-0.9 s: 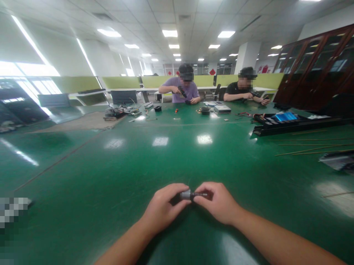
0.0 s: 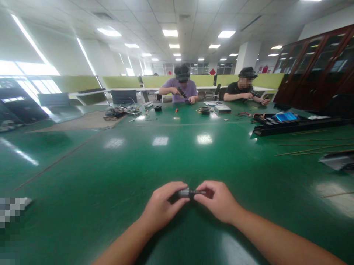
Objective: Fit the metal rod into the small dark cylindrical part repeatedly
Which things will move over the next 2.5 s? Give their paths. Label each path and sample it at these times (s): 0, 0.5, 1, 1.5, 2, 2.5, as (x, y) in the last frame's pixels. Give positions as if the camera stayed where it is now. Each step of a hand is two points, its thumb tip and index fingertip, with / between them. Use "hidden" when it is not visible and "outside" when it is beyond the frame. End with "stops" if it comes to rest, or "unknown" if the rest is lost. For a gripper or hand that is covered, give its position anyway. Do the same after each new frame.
left hand: (185, 199)/(187, 188) (185, 197)/(186, 187) (184, 196)/(185, 185) (183, 195)/(184, 184) stops
right hand: (196, 197)/(196, 197) (197, 195)/(197, 195) (198, 193)/(198, 193) (199, 192)/(198, 192) (199, 191)/(199, 191) (200, 190)/(200, 190)

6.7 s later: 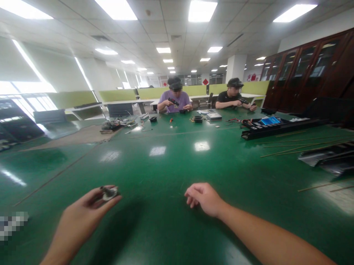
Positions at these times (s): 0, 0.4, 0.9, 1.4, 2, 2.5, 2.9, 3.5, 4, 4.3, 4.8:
small dark cylindrical part with metal rod: (110, 193) (173, 182) (180, 192) (183, 193) (183, 194) (183, 193) (182, 194) (181, 194) (180, 197) (181, 195) (180, 193)
left hand: (123, 193)/(115, 191) (175, 186)/(179, 175) (179, 195)/(181, 188) (182, 199)/(184, 190) (183, 199)/(185, 191) (183, 199)/(185, 191) (183, 199)/(185, 191) (181, 199)/(184, 191) (181, 201)/(183, 193) (182, 200)/(184, 192) (180, 198)/(182, 190)
right hand: (187, 190)/(186, 198) (195, 194)/(189, 183) (190, 202)/(187, 191) (188, 199)/(185, 192) (188, 197)/(187, 196) (189, 197)/(187, 196) (188, 197)/(188, 196) (188, 198)/(187, 197) (188, 200)/(186, 199) (188, 198)/(188, 198) (188, 196)/(188, 196)

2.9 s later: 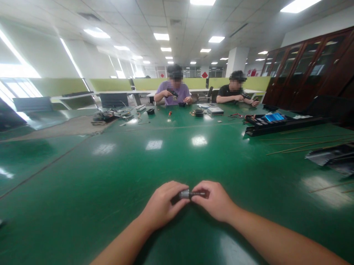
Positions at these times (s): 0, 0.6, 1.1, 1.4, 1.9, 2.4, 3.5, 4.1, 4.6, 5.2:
small dark cylindrical part with metal rod: (186, 194) (185, 195) (184, 197) (185, 195) (184, 194) (183, 193) (181, 192) stops
left hand: (188, 200)/(190, 191) (186, 200)/(188, 192) (185, 202)/(188, 193) (186, 201)/(188, 192) (185, 199)/(187, 190) (185, 199)/(187, 190) (182, 197)/(183, 188) stops

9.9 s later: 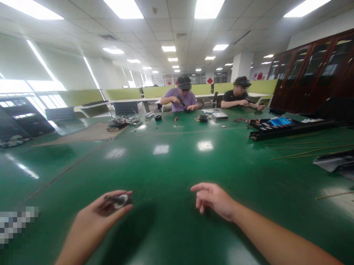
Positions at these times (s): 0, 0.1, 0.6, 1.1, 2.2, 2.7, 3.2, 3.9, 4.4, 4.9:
small dark cylindrical part with metal rod: (121, 199) (152, 190) (185, 193) (189, 196) (190, 196) (190, 197) (189, 196) (188, 196) stops
left hand: (142, 198)/(138, 191) (161, 196)/(158, 186) (187, 199)/(189, 187) (191, 201)/(192, 194) (192, 201)/(191, 193) (191, 202)/(191, 193) (191, 202)/(191, 192) (190, 201)/(190, 192) stops
right hand: (195, 195)/(190, 191) (196, 195)/(193, 185) (198, 203)/(195, 184) (198, 203)/(194, 196) (197, 200)/(193, 197) (197, 199)/(194, 198) (198, 199)/(195, 198) (197, 198)/(195, 198) (196, 198)/(195, 196) (197, 197)/(196, 195)

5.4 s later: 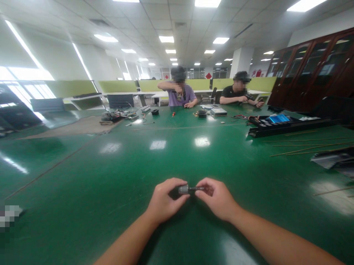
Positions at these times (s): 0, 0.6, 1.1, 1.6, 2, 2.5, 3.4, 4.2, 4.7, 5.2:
right hand: (197, 193)/(197, 190) (198, 191)/(197, 189) (198, 191)/(197, 188) (199, 190)/(198, 188) (199, 189)/(199, 187) (199, 189)/(199, 187) (199, 189)/(199, 186) (196, 188)/(195, 188) (195, 191)/(194, 190) (196, 185)/(193, 195)

